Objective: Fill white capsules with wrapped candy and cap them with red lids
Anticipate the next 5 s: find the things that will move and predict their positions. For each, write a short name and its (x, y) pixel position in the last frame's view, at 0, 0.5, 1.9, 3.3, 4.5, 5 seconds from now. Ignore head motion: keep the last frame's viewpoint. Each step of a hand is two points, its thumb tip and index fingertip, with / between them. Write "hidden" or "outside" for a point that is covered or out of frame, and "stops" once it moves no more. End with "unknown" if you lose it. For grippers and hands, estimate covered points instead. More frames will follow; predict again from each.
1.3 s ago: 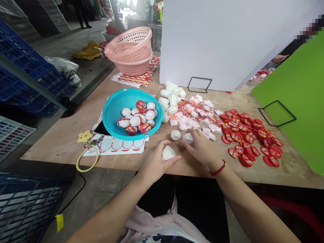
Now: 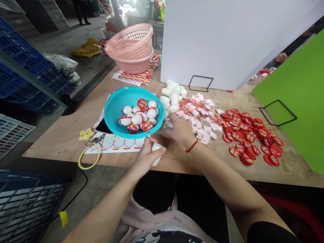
white capsule cup: (156, 155) (158, 160) (167, 148) (163, 146) (168, 151) (168, 151)
white capsule cup: hidden (169, 148) (171, 125) stops
white capsule cup: hidden hidden (186, 126) (175, 134) stops
white capsule cup: hidden hidden hidden (179, 141) (185, 134) (185, 134)
left hand: (165, 147)/(157, 143) (170, 143)/(170, 144) (167, 138)/(170, 143) (164, 132)/(167, 145) (181, 151)/(177, 144) (180, 154)/(175, 143)
right hand: (165, 128)/(168, 118) (170, 157)/(164, 140) (185, 129)/(185, 120) (183, 145)/(180, 135) (183, 113)/(182, 110) unknown

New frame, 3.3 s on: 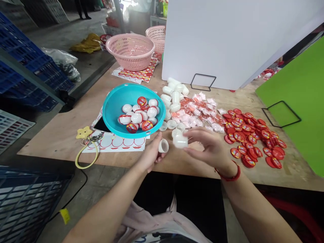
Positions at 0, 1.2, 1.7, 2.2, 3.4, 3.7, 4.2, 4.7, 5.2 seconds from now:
white capsule cup: hidden (173, 147) (174, 147) (185, 152) (185, 147) (182, 147) stops
white capsule cup: (163, 146) (168, 151) (168, 151) (181, 155) hidden hidden (180, 156) (180, 157) (178, 159)
white capsule cup: (180, 141) (186, 134) stops
pink wrapped candy: hidden hidden hidden hidden (190, 147) (185, 147) (180, 142) (181, 145) (182, 146)
left hand: (164, 132)/(167, 146) (182, 152)/(178, 144) (181, 155)/(175, 144) (191, 157)/(185, 150) (191, 152)/(189, 145) (188, 150)/(188, 144) (181, 144)/(185, 142) stops
right hand: (184, 147)/(181, 136) (185, 113)/(184, 109) unknown

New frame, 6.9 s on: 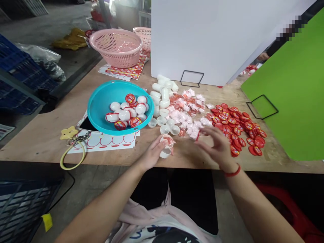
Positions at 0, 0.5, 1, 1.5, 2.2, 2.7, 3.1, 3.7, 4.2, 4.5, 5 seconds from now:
white capsule cup: (166, 142) (168, 144) (170, 145) (171, 146) (170, 145) (169, 145) (169, 148) (168, 146) (170, 146) stops
white capsule cup: (165, 153) (167, 156) (167, 157) (167, 157) (167, 156) (166, 156) (166, 158) (167, 156) (167, 158) stops
red lid with label: (198, 136) (172, 144) (173, 143) (173, 144) (172, 143) (175, 140) (170, 144) (171, 143) (172, 144) (172, 142) (173, 140)
left hand: (167, 139)/(173, 142) (170, 142)/(175, 142) (170, 142)/(178, 136) (168, 140)/(178, 136) (167, 140)/(176, 134) (170, 143)/(176, 141) (172, 145)/(174, 146) (170, 144)/(174, 143) (169, 143)/(177, 141) (168, 141)/(176, 142) (174, 146)/(175, 145)
right hand: (197, 140)/(200, 129) (173, 151)/(171, 135) (174, 151)/(168, 137) (175, 151)/(165, 138) (173, 149)/(168, 135) (176, 147)/(172, 134) (174, 150)/(165, 138) (175, 149)/(168, 140) (172, 152)/(168, 142) (170, 151)/(168, 141) (174, 150)/(172, 145)

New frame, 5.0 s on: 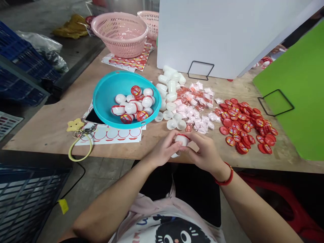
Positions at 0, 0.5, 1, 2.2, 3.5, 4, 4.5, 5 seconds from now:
white capsule cup: (181, 141) (177, 140) (164, 98) hidden hidden hidden hidden hidden
white capsule cup: (175, 155) (176, 154) (175, 146) (180, 143) (178, 137) (179, 138) (179, 138) (176, 136)
red lid with label: (182, 136) (178, 137) (165, 92) hidden hidden hidden hidden hidden
red wrapped candy: hidden hidden (188, 130) (192, 120) (189, 129) hidden hidden hidden
pink wrapped candy: hidden hidden hidden hidden hidden (200, 131) (186, 132) (176, 135)
left hand: (183, 142)/(183, 141) (181, 140)/(180, 141) (183, 137)/(181, 132) (182, 147)/(184, 140) (185, 142)/(179, 132) (184, 144)/(179, 132) (185, 144)/(178, 130) (183, 142)/(175, 127)
right hand: (183, 146)/(181, 141) (182, 145)/(178, 143) (164, 105)/(161, 91) (191, 120)/(192, 117) (186, 134)/(184, 127) (197, 125)/(199, 120) (190, 130)/(193, 123) (182, 133)/(177, 131)

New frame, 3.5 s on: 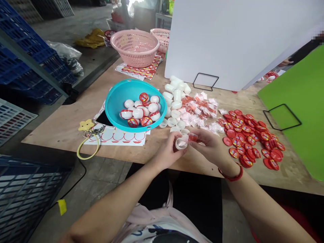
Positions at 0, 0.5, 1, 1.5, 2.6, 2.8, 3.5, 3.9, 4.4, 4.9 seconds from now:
white capsule cup: (181, 144) (181, 145) (182, 145) (179, 142) (175, 144) (176, 144) (179, 145) (184, 148) (188, 160) (188, 152)
pink wrapped candy: hidden (203, 140) (189, 140) (179, 142) (176, 143) (177, 144) (179, 144) (184, 147) hidden hidden
red lid with label: hidden hidden hidden hidden hidden hidden hidden (187, 140) (188, 155) (188, 144)
left hand: (187, 150)/(182, 139) (187, 151)/(182, 139) (187, 152)/(181, 137) (185, 149)/(178, 134) (180, 144)/(177, 138) (179, 144)/(178, 139) (180, 143)/(182, 137) (189, 150)/(178, 131) (190, 162)/(190, 140) (190, 153)/(188, 138)
right hand: (188, 141)/(187, 135) (200, 134)/(202, 129) (193, 138)/(197, 131) (185, 140)/(180, 138) (177, 152)/(178, 146) (177, 153)/(177, 146) unknown

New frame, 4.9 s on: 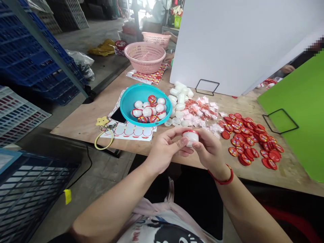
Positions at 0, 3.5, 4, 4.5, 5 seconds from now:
right hand: (192, 142)/(189, 137) (181, 134)/(181, 128) (179, 135)/(177, 132) (182, 134)/(179, 134) (185, 134)/(179, 135)

